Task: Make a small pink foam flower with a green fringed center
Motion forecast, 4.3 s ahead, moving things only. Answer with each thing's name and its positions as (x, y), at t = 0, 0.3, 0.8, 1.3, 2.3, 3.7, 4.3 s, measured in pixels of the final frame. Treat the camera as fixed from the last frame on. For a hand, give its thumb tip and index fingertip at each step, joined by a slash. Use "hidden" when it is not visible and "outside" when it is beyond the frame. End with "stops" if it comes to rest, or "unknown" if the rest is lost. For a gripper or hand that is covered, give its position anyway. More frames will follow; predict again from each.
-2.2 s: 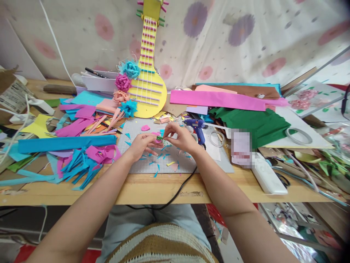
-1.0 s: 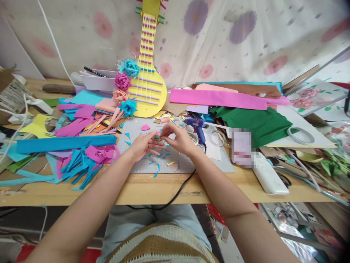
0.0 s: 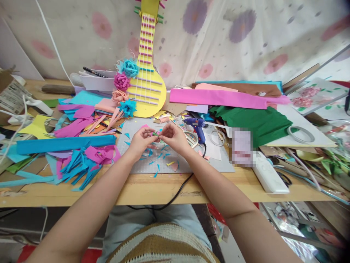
left hand: (160, 136)/(155, 131) (158, 135)/(154, 131) (158, 137)/(154, 132) (159, 134)/(154, 132) (153, 140)/(149, 119) (156, 134)/(149, 124) (158, 136)/(151, 126)

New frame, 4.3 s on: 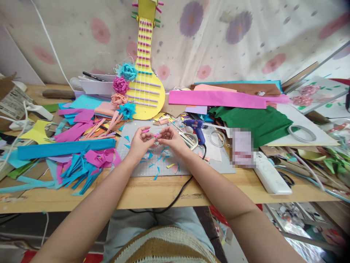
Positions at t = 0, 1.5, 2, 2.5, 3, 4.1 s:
left hand: (158, 139)/(150, 129) (159, 138)/(149, 129) (155, 137)/(147, 127) (147, 131)/(138, 125) (143, 131)/(134, 124) (149, 135)/(144, 125)
right hand: (157, 141)/(162, 133) (157, 139)/(162, 133) (158, 136)/(163, 130) (168, 131)/(169, 135) (161, 134)/(161, 133) (154, 138)/(154, 132)

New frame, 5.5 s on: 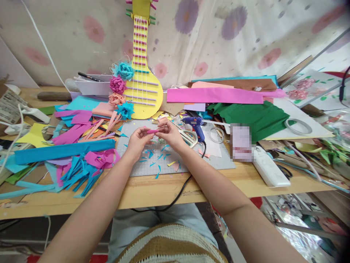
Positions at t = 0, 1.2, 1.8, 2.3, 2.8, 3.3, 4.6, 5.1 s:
small pink foam petal piece: (153, 131) (153, 132) (152, 132) (151, 132) (148, 130) (135, 127) (140, 127) (138, 127)
white-handled scissors: (188, 136) (188, 136) (188, 136) (188, 136) (180, 134) (182, 131) (152, 143) (152, 142)
left hand: (155, 135)/(150, 130) (155, 134)/(150, 132) (155, 133)/(151, 132) (154, 131)/(151, 132) (149, 128)/(145, 129) (136, 125)/(133, 127) (139, 129)/(141, 125) (138, 128)/(140, 124)
right hand: (155, 134)/(159, 127) (158, 132)/(151, 129) (157, 131)/(151, 128) (156, 132)/(154, 126) (184, 137)/(184, 133) (185, 136)/(185, 134) (147, 148)/(156, 141) (149, 147)/(157, 142)

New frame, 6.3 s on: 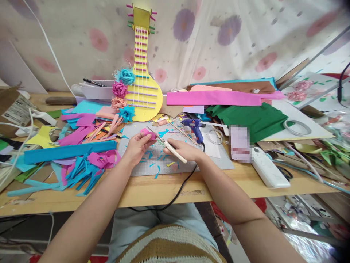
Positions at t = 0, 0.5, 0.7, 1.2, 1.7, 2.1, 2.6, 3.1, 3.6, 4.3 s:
small pink foam petal piece: (150, 135) (151, 136) (152, 138) (153, 141) (153, 142) (154, 145) (155, 147) (161, 146) (161, 139) (155, 137)
white-handled scissors: (166, 144) (167, 144) (168, 144) (170, 145) (171, 146) (174, 147) (176, 147) (172, 137) (177, 129) (174, 130)
left hand: (153, 135)/(151, 135) (153, 136)/(152, 135) (153, 137)/(153, 136) (154, 139)/(153, 138) (154, 141)/(153, 139) (155, 143)/(156, 141) (158, 145)/(155, 144) (161, 147)/(161, 145) (160, 140)/(159, 137) (159, 137)/(152, 139)
right hand: (162, 150)/(168, 151) (163, 150)/(169, 151) (164, 150)/(172, 152) (167, 151)/(175, 154) (169, 153)/(176, 155) (171, 154)/(179, 155) (174, 153)/(182, 153) (163, 139)/(164, 143) (163, 137)/(170, 134) (167, 135)/(170, 134)

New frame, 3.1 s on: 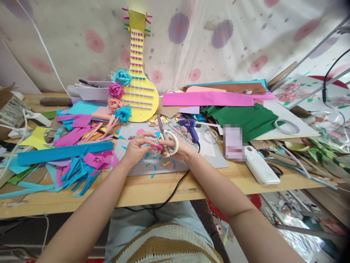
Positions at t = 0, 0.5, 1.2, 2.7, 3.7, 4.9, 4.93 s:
small pink foam petal piece: (157, 146) (157, 139) (151, 137) stops
white-handled scissors: (166, 137) (172, 129) (169, 131) (166, 144) (169, 144) (175, 138) (175, 138)
left hand: (156, 147)/(156, 145) (155, 140)/(154, 137) (154, 137)/(148, 139) (151, 135)/(148, 136) (153, 138)/(149, 139) (153, 140)/(148, 142) (152, 140)/(147, 142)
right hand: (158, 139)/(159, 143) (159, 137)/(166, 134) (162, 135)/(166, 135) (161, 151)/(169, 150) (167, 152)/(175, 152) (174, 143)/(178, 137) (175, 143)/(178, 137)

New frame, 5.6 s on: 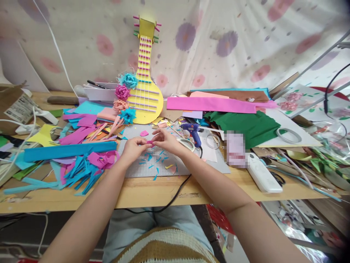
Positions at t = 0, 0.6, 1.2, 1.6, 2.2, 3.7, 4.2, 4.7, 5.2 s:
left hand: (153, 145)/(149, 146) (129, 129)/(127, 131) (137, 140)/(134, 139) (139, 136)/(135, 133) (152, 138)/(151, 132) (121, 132)/(122, 134) (144, 144)/(141, 142) (143, 137)/(142, 136) (143, 133)/(141, 135)
right hand: (152, 144)/(153, 135) (154, 137)/(152, 130) (154, 136)/(151, 130) (159, 134)/(156, 133) (152, 134)/(156, 140) (150, 138)/(155, 137) stops

